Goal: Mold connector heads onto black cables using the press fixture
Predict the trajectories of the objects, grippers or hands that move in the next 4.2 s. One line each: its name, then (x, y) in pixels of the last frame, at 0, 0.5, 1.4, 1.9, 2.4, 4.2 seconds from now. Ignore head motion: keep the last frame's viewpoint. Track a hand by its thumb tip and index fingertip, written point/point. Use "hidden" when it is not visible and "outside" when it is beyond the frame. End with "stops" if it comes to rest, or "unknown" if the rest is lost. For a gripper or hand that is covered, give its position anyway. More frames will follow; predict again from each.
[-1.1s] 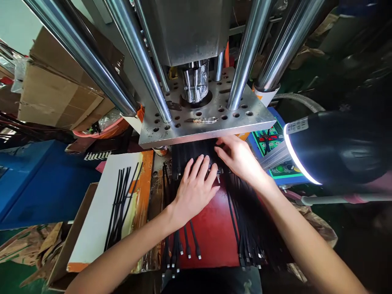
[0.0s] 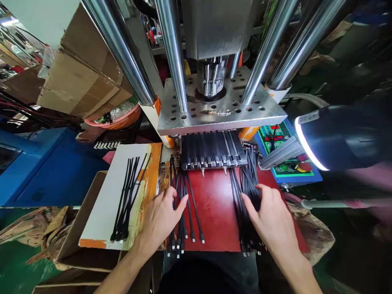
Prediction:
pair of black flat cables: hidden (256, 190) (230, 224) (232, 226) (231, 248) (231, 149)
left hand: (184, 194)/(179, 199) (182, 204)/(181, 209) (228, 282)/outside (246, 234)/(237, 240) (230, 219)/(230, 227) (239, 176)/(237, 155)
right hand: (245, 190)/(251, 183) (254, 211)/(256, 219) (229, 232)/(218, 233) (218, 238)/(227, 261) (239, 232)/(228, 224) unknown

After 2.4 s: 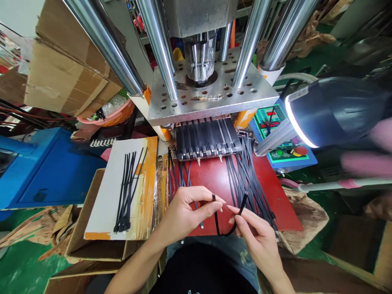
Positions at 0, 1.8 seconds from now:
pair of black flat cables: (228, 231) (226, 138)
left hand: (224, 204)/(225, 211) (234, 163)/(232, 143)

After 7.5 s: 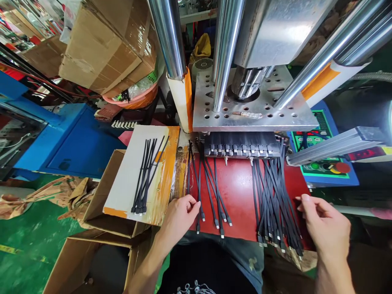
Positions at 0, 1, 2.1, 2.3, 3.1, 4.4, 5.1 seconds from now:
left hand: (198, 203)/(196, 212) (197, 195)/(193, 204) (190, 188)/(190, 194) stops

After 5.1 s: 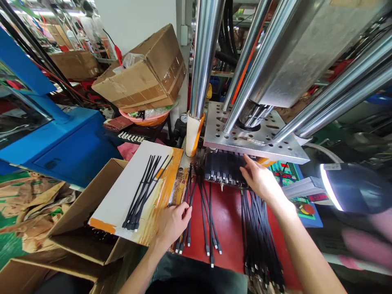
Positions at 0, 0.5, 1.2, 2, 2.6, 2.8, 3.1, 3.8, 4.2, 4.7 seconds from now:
bunch of molded black cables: (230, 166) (229, 167) (245, 283) (243, 280) (172, 237) (149, 204) (150, 184) stops
pair of black flat cables: hidden hidden hidden hidden hidden hidden hidden (208, 249) (225, 230) (246, 259)
thin plastic runner: hidden hidden (247, 247) outside hidden hidden hidden hidden hidden hidden
left hand: (188, 208)/(187, 214) (187, 208)/(188, 213) outside outside (173, 283)/(184, 293) (142, 234)/(155, 225) (131, 219)/(127, 202) (212, 234)/(218, 239) (239, 253)/(234, 271) (256, 284)/outside
right hand: (241, 167)/(240, 160) (239, 155)/(236, 154) (258, 258)/(250, 256) outside (170, 238)/(163, 239) (141, 197)/(146, 200) (168, 193)/(175, 192) (226, 281)/outside (250, 254)/(252, 266) (250, 275)/(235, 271)

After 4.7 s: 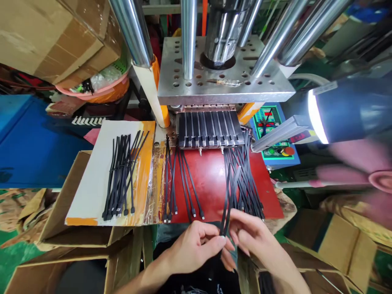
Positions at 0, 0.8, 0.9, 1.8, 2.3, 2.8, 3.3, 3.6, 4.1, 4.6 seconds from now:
pair of black flat cables: (227, 216) (216, 208) (216, 206) (199, 136) (187, 132) (187, 133) (189, 132) (187, 134) (185, 127) (185, 127)
pair of black flat cables: hidden hidden hidden hidden hidden hidden hidden hidden (195, 193) (200, 213)
left hand: (233, 239)/(235, 258) (227, 204)/(226, 210) (227, 206)/(225, 210) (185, 119)/(185, 118) (181, 153)/(188, 143) (189, 155)/(192, 141) (192, 137)/(189, 121) (189, 117)/(186, 115) (172, 219)/(181, 213) (205, 230)/(210, 218)
right hand: (229, 231)/(219, 227) (215, 209)/(210, 222) (215, 209)/(212, 224) (192, 145)/(206, 156) (183, 124)/(189, 133) (189, 124)/(190, 124) (198, 124)/(191, 117) (195, 109)/(190, 108) (204, 211)/(204, 209) (219, 239)/(220, 243)

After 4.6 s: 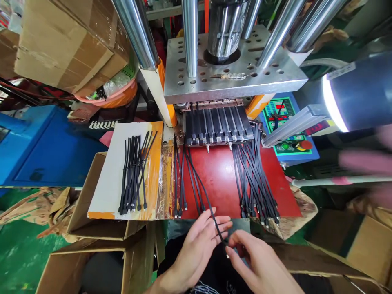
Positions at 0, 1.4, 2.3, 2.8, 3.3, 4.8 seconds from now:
pair of black flat cables: (209, 208) (235, 196) (230, 195) (215, 162) (207, 123) (205, 133)
left hand: (215, 224)/(220, 213) (236, 199)/(234, 184) (243, 188)/(239, 192) (202, 125)/(202, 128) (201, 140)/(208, 134) (207, 110)/(206, 115)
right hand: (229, 234)/(231, 238) (227, 204)/(220, 212) (226, 195)/(221, 202) (215, 185)/(226, 197) (199, 116)/(210, 124) (211, 101)/(204, 100)

